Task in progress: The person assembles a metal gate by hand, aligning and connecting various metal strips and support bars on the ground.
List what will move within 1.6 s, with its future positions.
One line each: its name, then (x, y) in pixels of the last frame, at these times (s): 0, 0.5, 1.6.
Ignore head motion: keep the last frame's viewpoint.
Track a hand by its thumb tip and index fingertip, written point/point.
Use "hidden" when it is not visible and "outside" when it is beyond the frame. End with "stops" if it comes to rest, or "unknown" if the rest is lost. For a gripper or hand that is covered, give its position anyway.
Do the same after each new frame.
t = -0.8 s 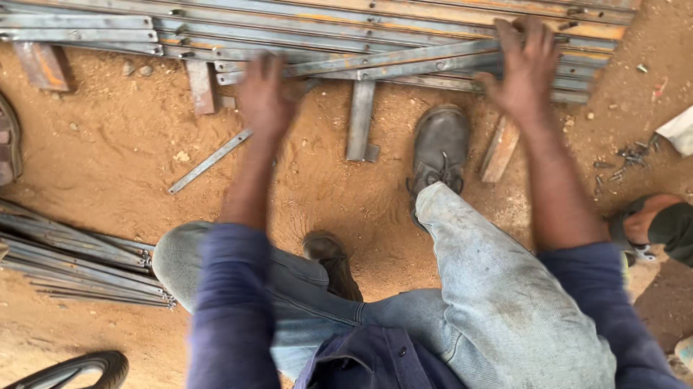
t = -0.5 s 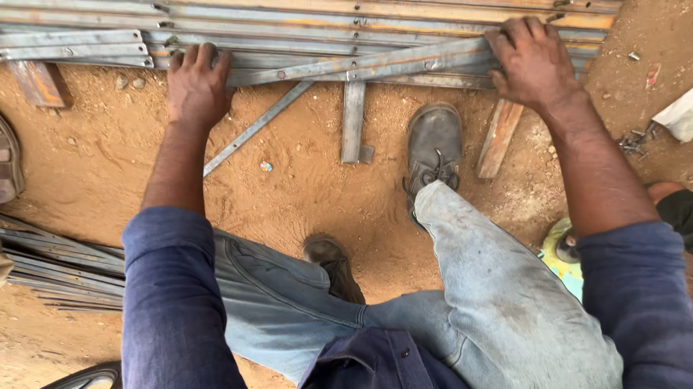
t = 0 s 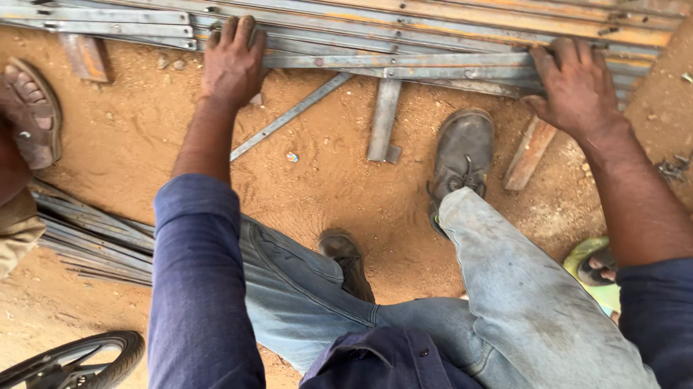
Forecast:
left hand: (260, 63)/(260, 33) (255, 60)/(255, 26) (261, 66)/(254, 12)

